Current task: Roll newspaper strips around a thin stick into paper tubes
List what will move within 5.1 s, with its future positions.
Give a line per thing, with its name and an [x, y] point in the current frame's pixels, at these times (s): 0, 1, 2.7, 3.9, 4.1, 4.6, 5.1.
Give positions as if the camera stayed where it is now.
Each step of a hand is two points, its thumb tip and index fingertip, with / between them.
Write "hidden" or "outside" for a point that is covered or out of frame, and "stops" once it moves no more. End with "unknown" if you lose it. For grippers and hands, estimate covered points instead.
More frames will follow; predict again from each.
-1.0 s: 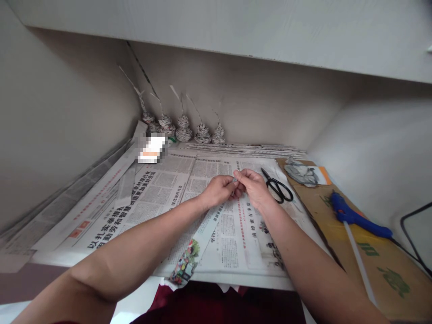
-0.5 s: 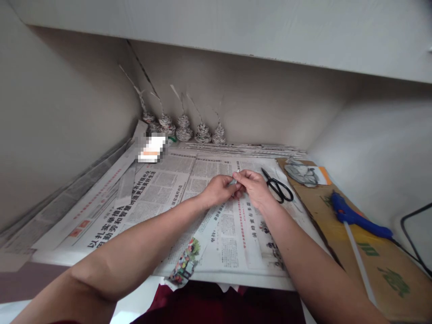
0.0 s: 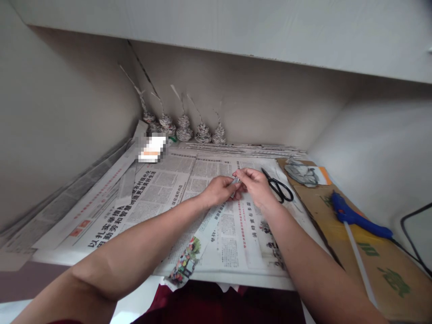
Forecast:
left hand: [241, 184]/[239, 195] [236, 180]/[236, 186] [235, 179]/[235, 184] [238, 181]/[236, 189] stops
right hand: [237, 171]/[236, 176] [239, 174]/[235, 176] [292, 167]/[301, 169] [238, 177]/[236, 180] stops

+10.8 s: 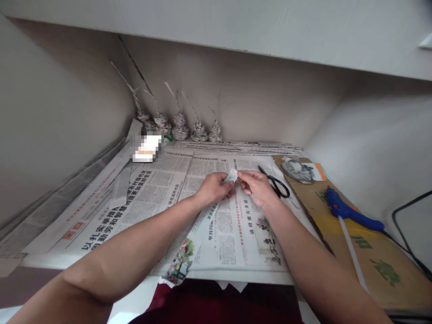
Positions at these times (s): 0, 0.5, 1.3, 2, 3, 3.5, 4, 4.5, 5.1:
left hand: [235, 182]/[234, 189] [235, 182]/[234, 189] [235, 182]/[234, 189] [237, 181]/[234, 186] [234, 175]/[234, 180] [236, 179]/[234, 185] stops

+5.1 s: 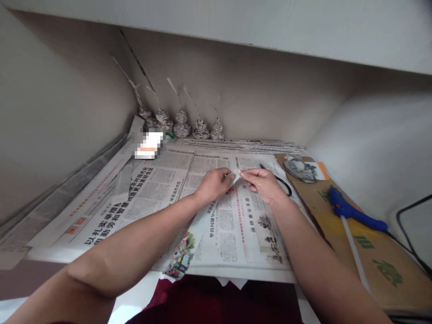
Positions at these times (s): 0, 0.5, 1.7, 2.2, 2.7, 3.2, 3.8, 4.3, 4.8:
right hand: [240, 174]/[240, 174] [244, 169]/[246, 175] [239, 175]/[236, 175] [239, 176]/[239, 177] [242, 170]/[244, 179] [239, 172]/[242, 178] [242, 168]/[246, 180] [236, 175]/[234, 175] [237, 173]/[234, 174]

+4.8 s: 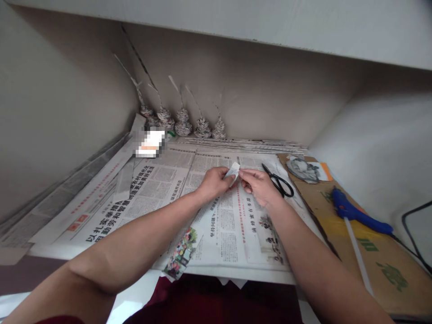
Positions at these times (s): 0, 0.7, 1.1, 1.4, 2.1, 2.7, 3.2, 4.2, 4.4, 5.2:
right hand: [239, 172]/[235, 174] [239, 173]/[238, 175] [238, 173]/[240, 176] [241, 172]/[238, 172] [238, 171]/[241, 178] [280, 158]/[276, 161] unknown

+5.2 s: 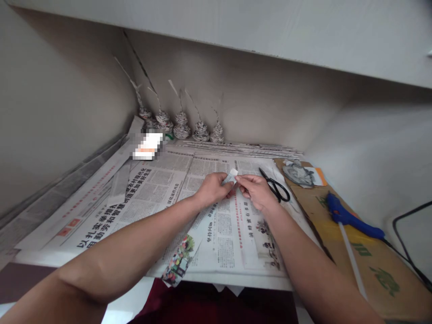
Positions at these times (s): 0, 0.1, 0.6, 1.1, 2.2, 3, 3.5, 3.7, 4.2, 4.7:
left hand: [234, 183]/[232, 189] [234, 183]/[232, 190] [235, 187]/[233, 189] [239, 186]/[235, 189] [239, 186]/[236, 192] [242, 185]/[239, 194] [243, 187]/[241, 196] [244, 187]/[243, 196] [247, 189]/[245, 197] [247, 193]/[244, 199]

